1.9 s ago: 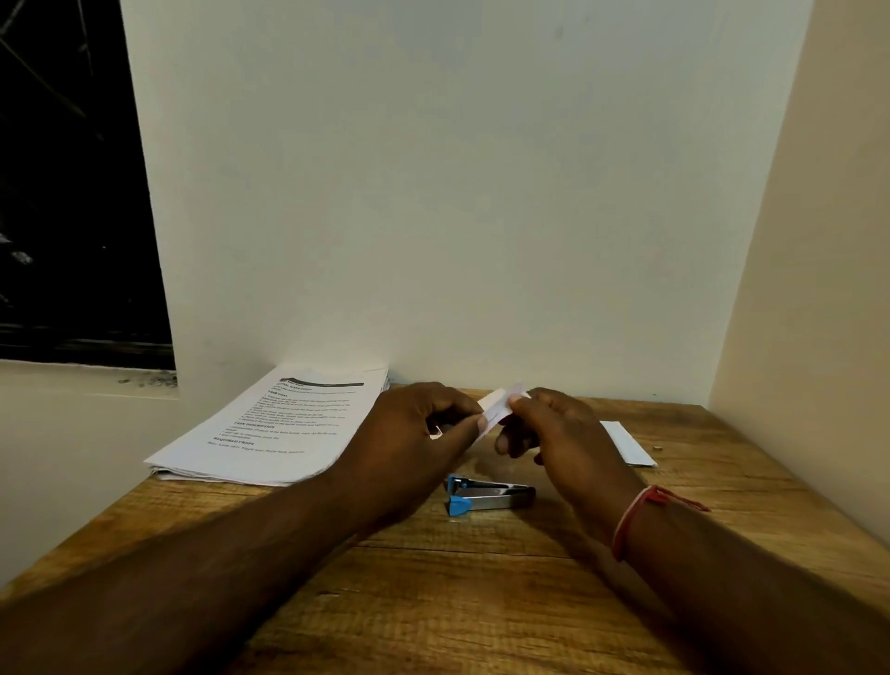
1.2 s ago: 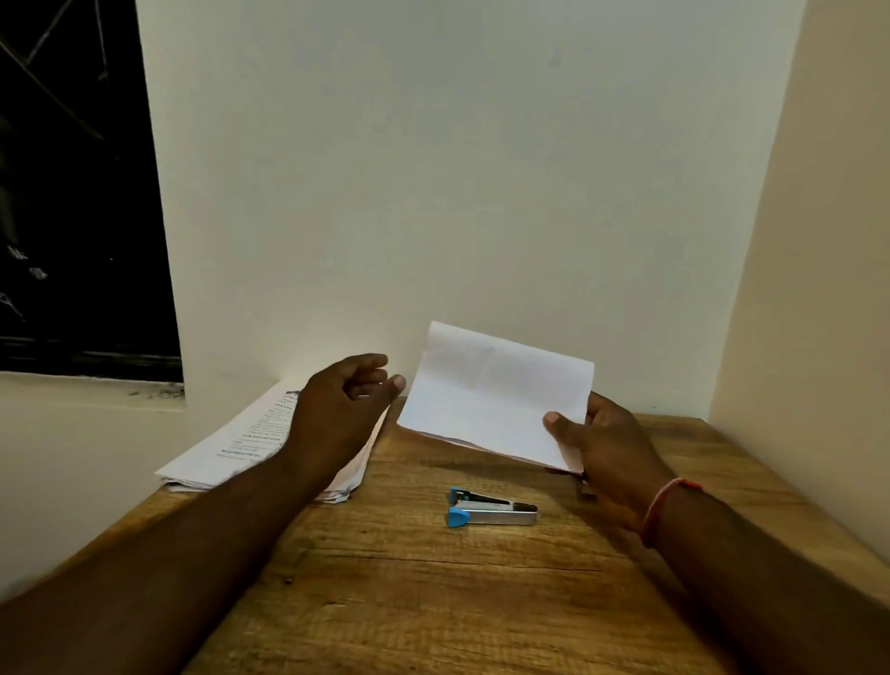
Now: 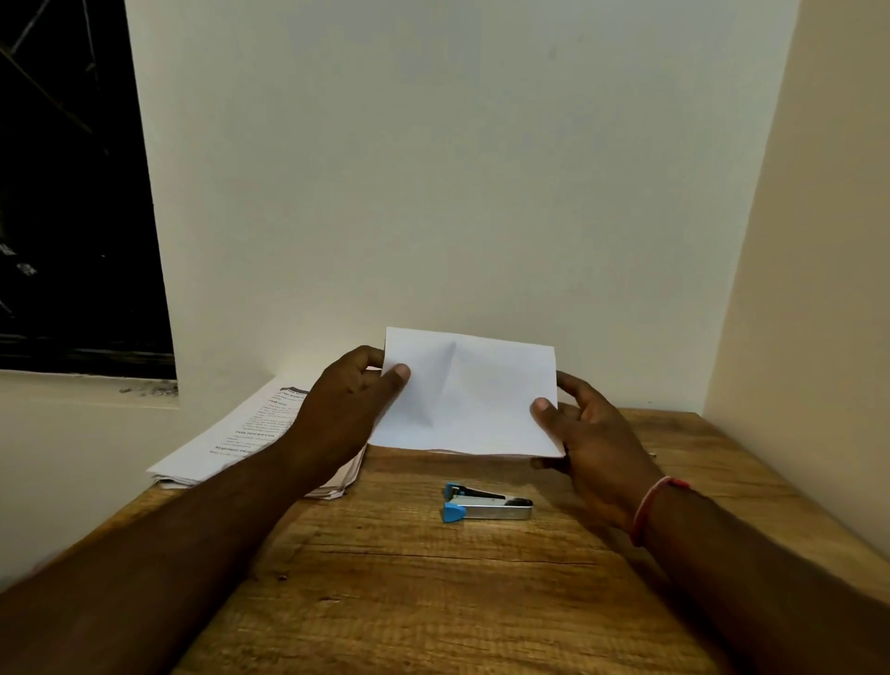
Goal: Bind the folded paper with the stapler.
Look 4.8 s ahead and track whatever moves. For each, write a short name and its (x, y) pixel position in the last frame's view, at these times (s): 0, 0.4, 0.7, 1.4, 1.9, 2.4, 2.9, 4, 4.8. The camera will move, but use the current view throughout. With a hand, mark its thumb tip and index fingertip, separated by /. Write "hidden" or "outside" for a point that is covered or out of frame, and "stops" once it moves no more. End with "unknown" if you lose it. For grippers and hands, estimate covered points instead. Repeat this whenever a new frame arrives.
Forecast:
folded white paper: (466, 395) (457, 389) (461, 373) (454, 398) (468, 421) (484, 402) (507, 396) (484, 388) (490, 394)
left hand: (401, 365)/(403, 368) (380, 358)/(397, 364) (371, 357)/(393, 354) (377, 368)/(394, 382) (383, 348)/(419, 389) (347, 320)/(430, 374) (360, 303)/(457, 359) (452, 411)/(448, 398) (429, 435)/(447, 365)
right hand: (537, 401)/(544, 373) (550, 393)/(548, 362) (568, 367)/(532, 383) (544, 385)/(511, 392) (553, 389)/(523, 430) (627, 339)/(527, 377) (642, 344)/(545, 385) (536, 429)/(521, 410) (615, 350)/(540, 394)

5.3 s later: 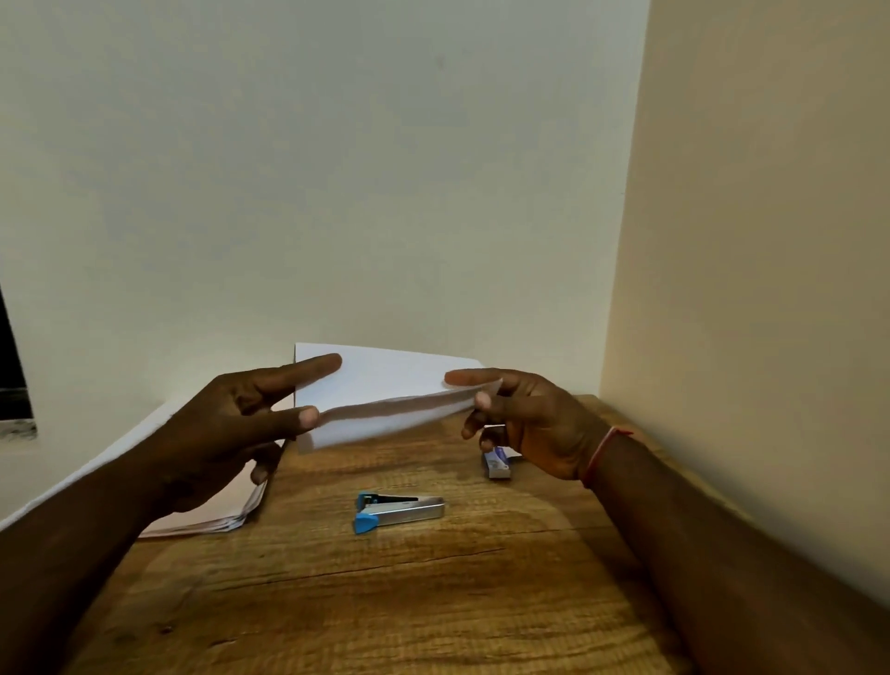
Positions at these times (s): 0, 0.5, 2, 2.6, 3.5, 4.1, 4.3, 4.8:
folded white paper: (392, 391) (372, 386) (328, 396) (365, 378) (373, 457) (265, 390) (217, 420) (216, 446)
blue and silver stapler: (396, 511) (396, 511) (396, 511) (396, 511) (396, 511) (396, 511) (396, 511) (430, 464)
left hand: (312, 431)/(341, 368) (288, 381)/(316, 363) (215, 336)/(297, 369) (309, 405)/(296, 366) (304, 433)/(324, 409) (231, 403)/(240, 378) (178, 423)/(198, 405) (201, 466)/(200, 454)
right hand: (470, 389)/(448, 384) (520, 334)/(442, 404) (450, 356)/(377, 367) (423, 408)/(424, 379) (435, 459)/(418, 372) (424, 442)/(431, 402) (384, 509)/(389, 459) (421, 469)/(427, 427)

